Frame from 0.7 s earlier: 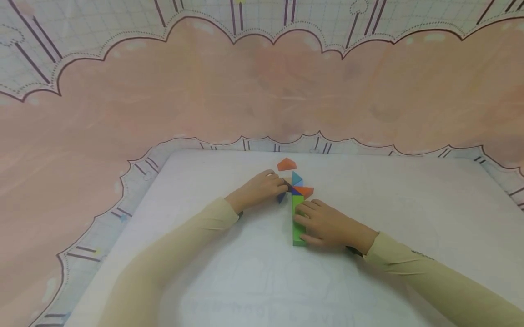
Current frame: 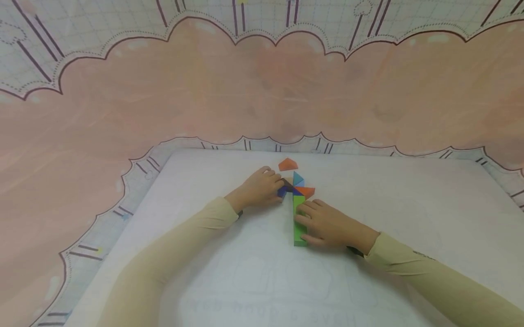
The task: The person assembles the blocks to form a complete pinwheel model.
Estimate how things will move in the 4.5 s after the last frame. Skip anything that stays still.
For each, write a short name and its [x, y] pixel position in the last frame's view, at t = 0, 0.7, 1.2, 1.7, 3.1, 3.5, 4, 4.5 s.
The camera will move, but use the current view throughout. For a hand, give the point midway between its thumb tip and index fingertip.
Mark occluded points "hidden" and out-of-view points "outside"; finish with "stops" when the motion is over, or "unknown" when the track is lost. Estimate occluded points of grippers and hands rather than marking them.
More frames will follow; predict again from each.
dark blue triangular block: [282, 193] [281, 198] [284, 197] [286, 195] [271, 196] [271, 196] [274, 197] [276, 197]
left hand: [276, 193] [274, 193] [280, 190] [282, 189] [265, 192] [265, 192] [267, 194] [270, 193]

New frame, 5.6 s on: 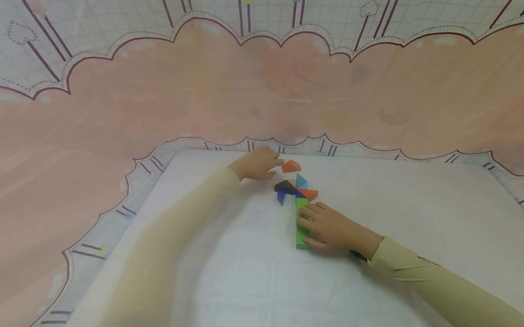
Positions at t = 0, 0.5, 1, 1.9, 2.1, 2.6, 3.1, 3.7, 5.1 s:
orange four-sided block: [291, 166] [293, 166] [287, 168] [274, 167] [269, 170] [257, 185] [259, 203] [274, 218] [284, 210]
left hand: [274, 169] [286, 164] [283, 165] [266, 169] [263, 172] [250, 188] [253, 205] [269, 219] [280, 211]

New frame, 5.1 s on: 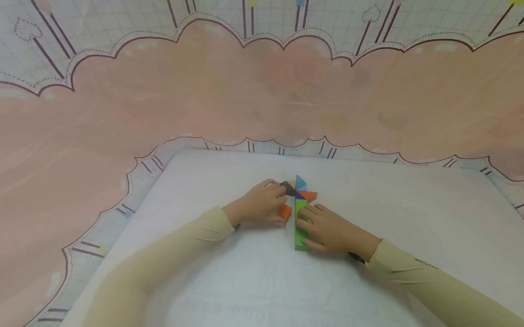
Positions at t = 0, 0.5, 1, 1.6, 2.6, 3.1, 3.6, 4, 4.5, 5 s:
orange four-sided block: [284, 212] [285, 211] [286, 212] [290, 206] [288, 201] [288, 201] [288, 201] [288, 200] [284, 202] [280, 203]
left hand: [280, 213] [281, 213] [277, 213] [282, 207] [277, 191] [275, 191] [277, 195] [277, 203] [271, 202] [272, 203]

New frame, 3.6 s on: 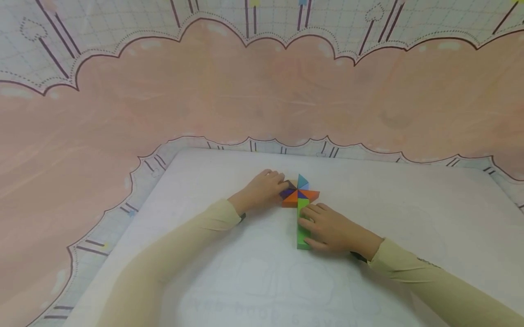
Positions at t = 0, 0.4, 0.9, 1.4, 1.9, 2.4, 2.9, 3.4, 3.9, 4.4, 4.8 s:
orange four-sided block: [291, 200] [290, 199] [286, 202] [282, 202] [282, 202] [284, 202] [287, 210] [290, 205] [292, 199] stops
left hand: [279, 194] [279, 202] [273, 202] [274, 203] [276, 203] [279, 203] [279, 205] [284, 199] [284, 193] [275, 188] [279, 187]

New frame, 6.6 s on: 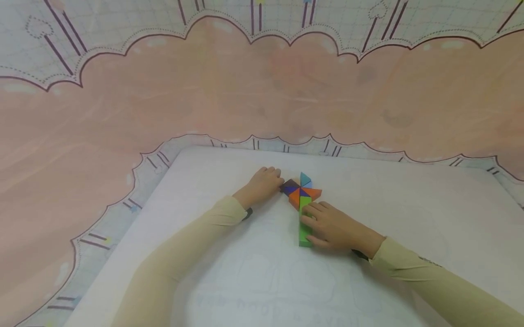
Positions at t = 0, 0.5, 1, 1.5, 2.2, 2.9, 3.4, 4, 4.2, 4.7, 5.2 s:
dark blue triangular block: [288, 191] [289, 190] [290, 191] [289, 192] [287, 193] [277, 196] [278, 194] [280, 195] [280, 195] [289, 194] [290, 192]
left hand: [275, 187] [279, 187] [285, 190] [284, 191] [283, 195] [273, 194] [274, 195] [271, 194] [273, 192] [282, 190] [286, 189]

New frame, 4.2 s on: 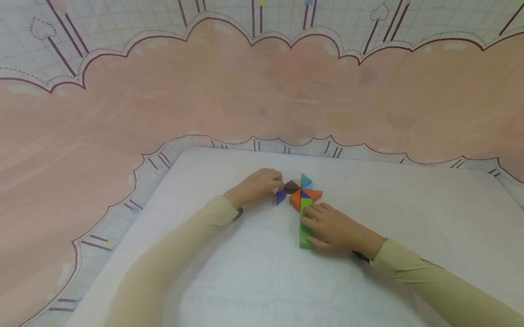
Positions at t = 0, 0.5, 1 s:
dark blue triangular block: [280, 196] [289, 195] [291, 193]
left hand: [274, 193] [283, 191] [287, 190]

